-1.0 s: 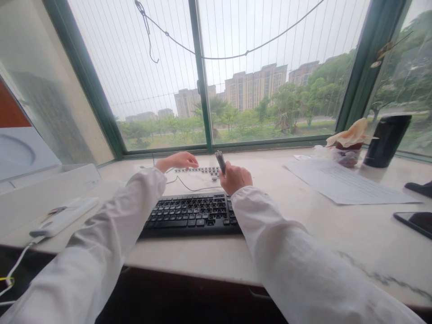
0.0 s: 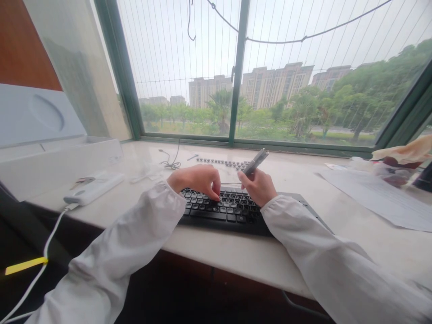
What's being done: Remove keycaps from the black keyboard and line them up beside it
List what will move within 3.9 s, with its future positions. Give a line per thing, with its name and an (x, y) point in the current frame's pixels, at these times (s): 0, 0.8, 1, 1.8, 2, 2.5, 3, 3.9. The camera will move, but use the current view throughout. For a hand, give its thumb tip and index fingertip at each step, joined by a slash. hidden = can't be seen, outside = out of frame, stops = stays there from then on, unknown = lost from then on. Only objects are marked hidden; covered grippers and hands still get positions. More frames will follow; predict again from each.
gray keycap puller tool: (254, 165) (242, 173) (242, 173) (238, 172) (237, 171) (231, 170) (233, 171) (227, 170)
right hand: (240, 173)/(242, 181) (227, 182)/(231, 194) (226, 183)/(231, 195) (226, 182)/(228, 187) (226, 181)/(228, 187) (221, 183)/(224, 185) (222, 182)/(226, 187) (217, 184)/(219, 187)

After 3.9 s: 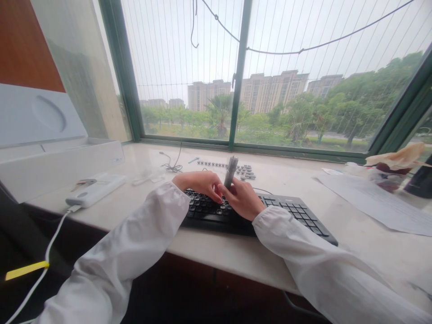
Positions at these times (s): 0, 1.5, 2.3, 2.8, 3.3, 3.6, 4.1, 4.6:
gray keycap puller tool: (230, 174) (236, 175) (234, 178) (234, 177) (247, 168) (240, 173) stops
right hand: (221, 187)/(222, 191) (224, 186)/(226, 196) (223, 187)/(223, 196) (224, 187)/(223, 195) (232, 176)/(231, 183) (230, 181)/(232, 190) (227, 186)/(230, 198) (228, 186)/(231, 201)

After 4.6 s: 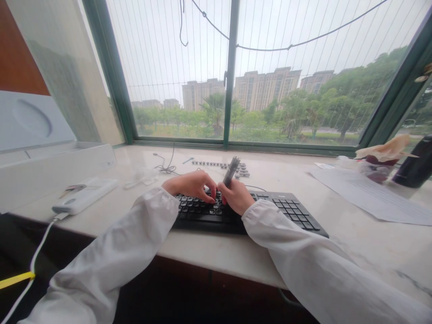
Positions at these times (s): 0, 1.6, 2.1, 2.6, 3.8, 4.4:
gray keycap puller tool: (230, 174) (227, 174) (222, 175) (216, 174) (230, 169) (228, 174)
right hand: (221, 185)/(224, 200) (216, 185)/(219, 195) (211, 185)/(213, 187) (209, 186)/(211, 184) (219, 179)/(221, 185) (218, 185)/(219, 194)

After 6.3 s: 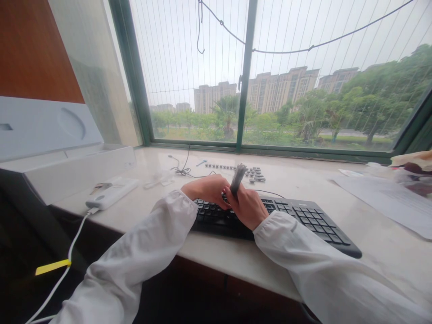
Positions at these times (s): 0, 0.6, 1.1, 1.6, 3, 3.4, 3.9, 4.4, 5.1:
gray keycap puller tool: (237, 180) (254, 167) (245, 174) (265, 165) (260, 165) (264, 163) (254, 170) (253, 174) (249, 186)
black keycap: hidden hidden (234, 187) (227, 179) (229, 168) hidden hidden hidden hidden
left hand: (226, 206)/(223, 201) (229, 200)/(233, 197) (231, 191)/(235, 187) (228, 182)/(226, 179) (231, 172)/(230, 169) (234, 166)/(232, 164) (229, 203)/(228, 201) (225, 207)/(224, 203) (234, 202)/(221, 200)
right hand: (227, 190)/(230, 189) (244, 177)/(245, 180) (236, 184)/(236, 191) (265, 172)/(267, 177) (263, 175)/(266, 177) (264, 171)/(267, 174) (248, 174)/(252, 177) (242, 177)/(245, 181) (255, 188)/(253, 177)

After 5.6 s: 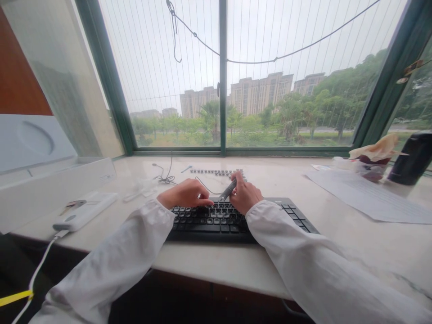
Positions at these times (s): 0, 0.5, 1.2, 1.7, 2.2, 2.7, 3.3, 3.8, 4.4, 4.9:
gray keycap puller tool: (229, 189) (228, 190) (227, 189) (236, 181) (239, 183) (237, 187) (237, 183) (237, 177) (238, 183) (228, 181)
black keycap: hidden (215, 200) (214, 199) (207, 189) (206, 172) (216, 174) hidden hidden hidden hidden
left hand: (213, 204)/(200, 203) (212, 201)/(199, 201) (211, 199)/(198, 200) (209, 190)/(203, 192) (209, 174)/(205, 174) (216, 175)/(214, 173) (217, 171)/(215, 169) (207, 207)/(207, 205) (205, 214)/(206, 211) (205, 212)/(204, 212)
right hand: (234, 193)/(232, 182) (233, 192)/(231, 181) (231, 192)/(230, 182) (243, 179)/(244, 177) (247, 184)/(248, 180) (245, 188)/(245, 182) (246, 184)/(246, 177) (234, 178)/(238, 180) (218, 190)/(221, 190) (214, 192)/(220, 206)

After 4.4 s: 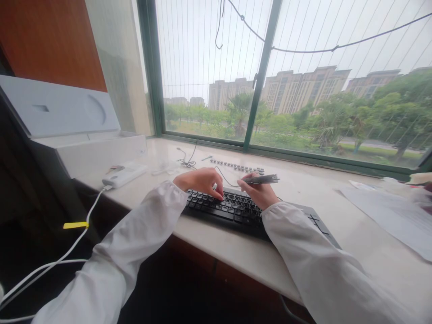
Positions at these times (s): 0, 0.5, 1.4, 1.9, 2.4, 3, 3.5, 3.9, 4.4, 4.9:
gray keycap puller tool: (260, 180) (250, 176) (243, 175) (240, 175) (234, 175) (231, 174) (239, 175) (241, 176) stops
right hand: (237, 182)/(240, 183) (233, 183)/(236, 197) (229, 183)/(232, 198) (226, 185)/(231, 196) (223, 185)/(224, 191) (221, 184)/(223, 191) (224, 187)/(227, 196) stops

